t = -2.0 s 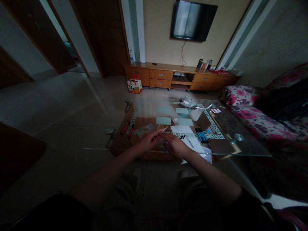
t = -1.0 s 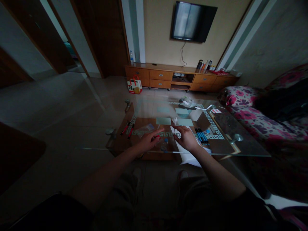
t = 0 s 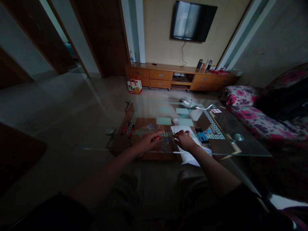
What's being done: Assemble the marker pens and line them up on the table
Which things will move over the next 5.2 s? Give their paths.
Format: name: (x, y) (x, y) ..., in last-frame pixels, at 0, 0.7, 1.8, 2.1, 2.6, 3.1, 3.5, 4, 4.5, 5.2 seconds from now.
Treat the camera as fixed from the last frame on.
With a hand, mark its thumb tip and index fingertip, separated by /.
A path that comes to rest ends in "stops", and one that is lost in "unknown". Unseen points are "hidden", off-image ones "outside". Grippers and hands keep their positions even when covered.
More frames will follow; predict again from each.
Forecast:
red marker pen barrel: (155, 138) (156, 138) (158, 137) (163, 138) (161, 135) (162, 135) (162, 134) (163, 136) (160, 133) (167, 133)
left hand: (159, 139)/(163, 132) (160, 139)/(164, 133) (162, 141)/(164, 132) (165, 143)/(166, 133) (161, 136)/(159, 126) (160, 133)/(158, 124) (159, 133)/(157, 125) (162, 140)/(163, 134) (162, 138)/(160, 131) (170, 138)/(169, 128)
right hand: (176, 140)/(173, 137) (176, 140)/(173, 137) (170, 135)/(168, 134) (165, 139)/(164, 137) (169, 136)/(169, 133) (168, 138)/(168, 135) (169, 137)/(169, 134) (169, 136)/(169, 133) (168, 138)/(170, 134) (176, 136)/(176, 133)

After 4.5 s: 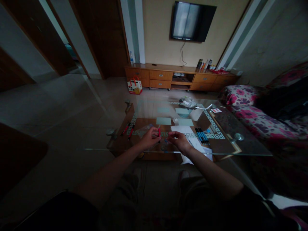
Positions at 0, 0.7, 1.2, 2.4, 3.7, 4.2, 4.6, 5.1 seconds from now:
red marker pen barrel: (159, 133) (167, 133) (170, 133) (171, 133) (171, 137) (171, 137) (171, 137) (169, 135)
left hand: (161, 138)/(160, 131) (169, 138)/(169, 129) (172, 138)/(172, 130) (170, 135)/(171, 129) (164, 145)/(164, 136) (164, 145)/(164, 136) (165, 144)/(168, 135) (169, 146)/(173, 137)
right hand: (168, 138)/(170, 134) (176, 136)/(176, 133) (177, 137)/(172, 130) (178, 135)/(175, 131) (193, 144)/(191, 141) (190, 138)/(187, 137) (189, 135)/(187, 134) (189, 134)/(187, 133)

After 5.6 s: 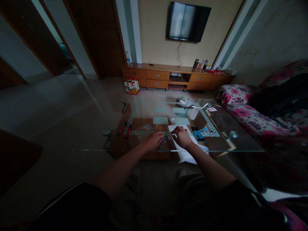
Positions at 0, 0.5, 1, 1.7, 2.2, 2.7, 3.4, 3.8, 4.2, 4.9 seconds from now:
left hand: (163, 140)/(164, 141) (161, 140)/(163, 134) (162, 141)/(165, 132) (164, 137)/(163, 129) (166, 138)/(166, 135) (168, 141)/(168, 139) (168, 140)/(168, 138) (168, 139)/(168, 137) (166, 137)/(166, 134) (164, 135)/(165, 133)

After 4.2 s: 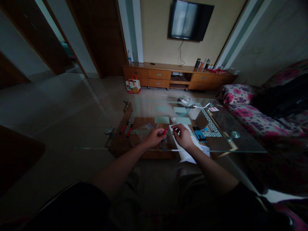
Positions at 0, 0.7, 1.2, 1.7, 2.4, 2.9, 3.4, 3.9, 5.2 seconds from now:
thin white ink refill: hidden hidden hidden hidden (171, 138) (171, 138) (173, 132) (175, 125) (173, 127)
left hand: (167, 136)/(167, 133) (165, 135)/(165, 132) (166, 135)/(166, 133) (166, 135)/(166, 132) (166, 136)/(166, 133) (166, 136)/(166, 133) (166, 135)/(166, 133) (167, 138)/(167, 137) (169, 143)/(169, 140)
right hand: (175, 131)/(172, 128) (174, 141)/(172, 139) (174, 141)/(173, 140) (174, 142)/(172, 138) (175, 145)/(176, 144) (174, 148)/(176, 144) (172, 139)/(173, 139) (173, 131)/(173, 133) (173, 128)/(173, 130)

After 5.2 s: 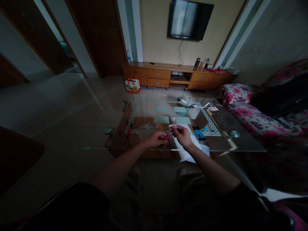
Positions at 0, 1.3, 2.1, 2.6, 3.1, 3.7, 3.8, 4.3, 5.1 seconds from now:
thin white ink refill: (173, 127) (170, 131) (170, 132) (168, 132) (168, 132) (167, 129) stops
left hand: (169, 143)/(168, 139) (169, 141)/(168, 142) (169, 143)/(168, 141) (170, 144)/(168, 139) (170, 144)/(169, 137) (168, 140)/(167, 134) stops
right hand: (173, 128)/(172, 130) (170, 131)/(170, 133) (169, 132)/(170, 135) (168, 133)/(169, 134) (169, 133)/(169, 133) (180, 125)/(179, 126) (181, 125)/(180, 126) (175, 136)/(175, 133) (175, 138)/(174, 135)

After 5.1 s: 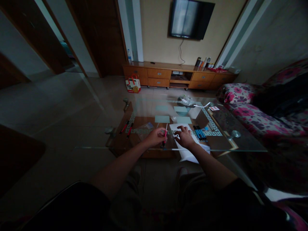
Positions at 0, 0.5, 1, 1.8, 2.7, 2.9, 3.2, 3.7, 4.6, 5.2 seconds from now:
thin white ink refill: (167, 127) (167, 127) (169, 130) (171, 134) (170, 134) (170, 134) (170, 133) (170, 134) (170, 131) (168, 130)
left hand: (169, 139)/(167, 133) (169, 139)/(167, 133) (170, 142)/(169, 136) (170, 146)/(170, 140) (169, 145)/(170, 139) (169, 145)/(170, 139) (169, 145)/(170, 139) (169, 145)/(170, 139) stops
right hand: (176, 137)/(175, 135) (175, 135)/(175, 134) (175, 128)/(176, 127) (175, 128)/(175, 127) (172, 132)/(173, 130) (172, 132)/(172, 130) (172, 132)/(171, 131) (171, 132)/(171, 134) (175, 128)/(173, 130) (183, 129)/(180, 129)

